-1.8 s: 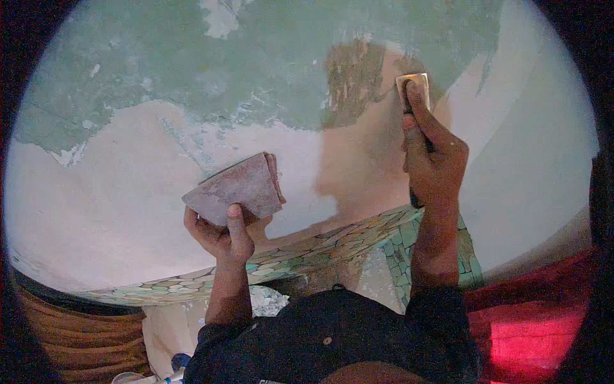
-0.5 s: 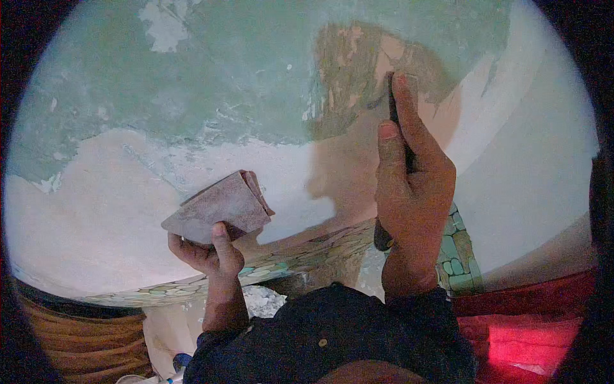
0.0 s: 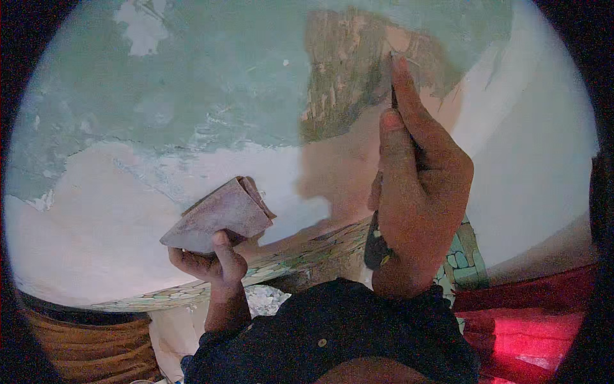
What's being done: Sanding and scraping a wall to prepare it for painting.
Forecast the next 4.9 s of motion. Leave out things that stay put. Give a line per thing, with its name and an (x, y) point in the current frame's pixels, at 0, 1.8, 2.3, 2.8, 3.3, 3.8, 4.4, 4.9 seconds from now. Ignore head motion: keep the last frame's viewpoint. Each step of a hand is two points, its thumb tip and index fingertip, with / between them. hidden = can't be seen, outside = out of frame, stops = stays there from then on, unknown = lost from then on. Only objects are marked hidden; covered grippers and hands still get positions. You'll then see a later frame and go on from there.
metal scraper with black and yellow handle: (393, 139) (392, 131) (385, 131) (379, 125) (379, 161) (376, 161) (379, 157) (374, 152)
right hand: (392, 117)/(396, 71) (387, 109)/(389, 59) (380, 97)/(386, 46) (369, 111)/(369, 60) (366, 153)/(373, 109) (364, 160)/(365, 119) (366, 151)/(367, 109) (358, 145)/(358, 109)

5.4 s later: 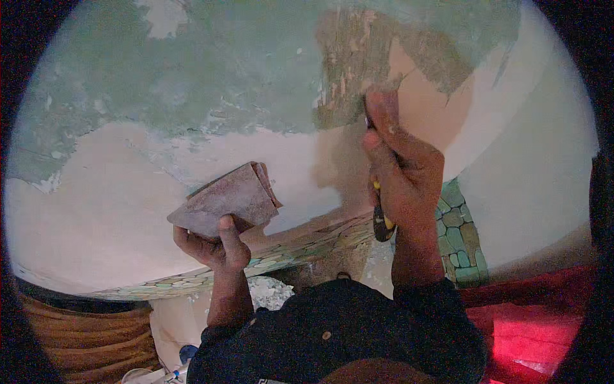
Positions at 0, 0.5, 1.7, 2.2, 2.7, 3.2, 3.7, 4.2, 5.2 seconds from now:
metal scraper with black and yellow handle: (383, 149) (423, 149) (387, 156) (390, 149) (398, 146) (401, 134) (403, 152) (401, 152) (410, 150)
right hand: (370, 128)/(372, 90) (419, 138)/(448, 102) (381, 149)/(394, 100) (382, 149)/(391, 97) (395, 140)/(400, 86) (399, 131)/(402, 78) (408, 148)/(402, 103) (398, 146)/(395, 102) (408, 142)/(404, 95)

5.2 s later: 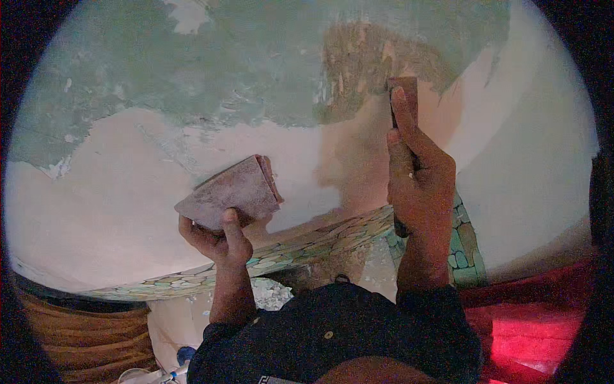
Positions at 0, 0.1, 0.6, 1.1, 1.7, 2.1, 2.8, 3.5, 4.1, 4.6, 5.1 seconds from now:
folded sandpaper: hidden hidden (235, 193) (232, 193) (235, 192) (237, 192) (235, 189) (227, 192) (225, 194) stops
metal scraper with black and yellow handle: (403, 144) (409, 132) (403, 116) (390, 135) (394, 137) (395, 138) (388, 144) (412, 152) (451, 127) (445, 128) (463, 116)
right hand: (400, 137)/(396, 93) (403, 128)/(400, 83) (400, 115)/(396, 68) (388, 128)/(382, 81) (391, 128)/(388, 79) (386, 129)/(387, 88) (384, 139)/(388, 99) (416, 134)/(430, 103) (455, 104)/(457, 87) (462, 97)/(470, 75) (461, 97)/(471, 70)

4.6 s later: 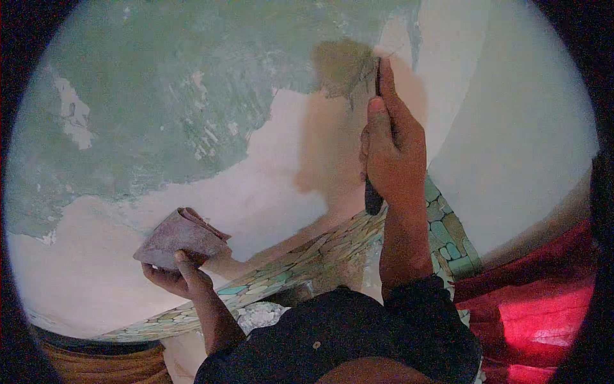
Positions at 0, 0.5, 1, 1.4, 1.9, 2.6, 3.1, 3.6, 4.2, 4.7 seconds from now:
folded sandpaper: (182, 239) (184, 239) (210, 236) (226, 230) (221, 229) (219, 229) (222, 224) (220, 223) (224, 223) (225, 224)
metal scraper with black and yellow handle: (376, 130) (393, 111) (394, 100) (404, 91) (410, 113) (426, 96) (437, 89) (425, 76) (428, 93) (417, 97)
left hand: (177, 253)/(145, 250) (179, 256)/(147, 253) (206, 252)/(168, 248) (218, 248)/(181, 242) (215, 244)/(182, 235) (214, 245)/(176, 241) (217, 239)/(176, 239) (218, 238)/(177, 237) (220, 239)/(181, 236) (222, 240)/(183, 236)
right hand: (386, 90)/(395, 60) (384, 91)/(394, 55) (388, 77)/(396, 46) (396, 77)/(403, 42) (406, 97)/(409, 67) (421, 86)/(414, 54) (427, 87)/(414, 51) (421, 85)/(402, 50) (417, 99)/(401, 70) (413, 112)/(388, 70)

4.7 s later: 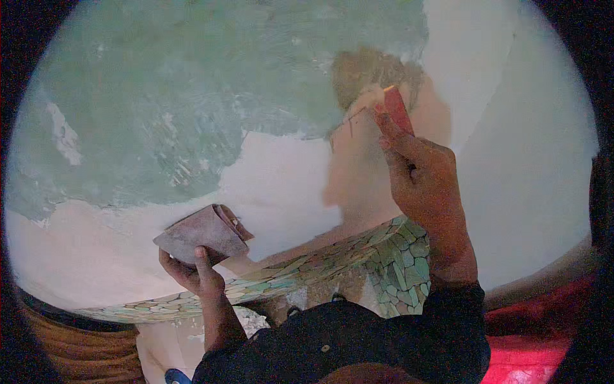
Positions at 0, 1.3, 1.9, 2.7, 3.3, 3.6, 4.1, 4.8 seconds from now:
metal scraper with black and yellow handle: (404, 142) (386, 158) (377, 166) (382, 162) (369, 151) (369, 156) (359, 183) (333, 179)
right hand: (398, 157)/(377, 112) (371, 159)/(360, 126) (377, 168)/(387, 122) (374, 168)/(365, 131) (366, 158)/(352, 121) (362, 156)/(352, 119) (359, 177)/(353, 139) (330, 180)/(328, 134)

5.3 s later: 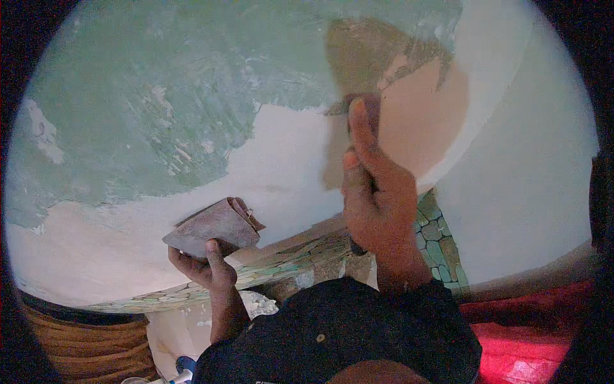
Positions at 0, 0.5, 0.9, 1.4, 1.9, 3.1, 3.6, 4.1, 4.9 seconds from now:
metal scraper with black and yellow handle: (361, 161) (354, 171) (361, 162) (384, 141) (405, 147) (400, 136) (395, 141) (397, 139) (434, 109)
right hand: (358, 159)/(355, 111) (352, 160)/(348, 115) (363, 142)/(363, 97) (381, 118)/(385, 70) (401, 143)/(401, 101) (395, 131)/(389, 90) (385, 134)/(378, 93) (389, 127)/(389, 84) (432, 86)/(431, 47)

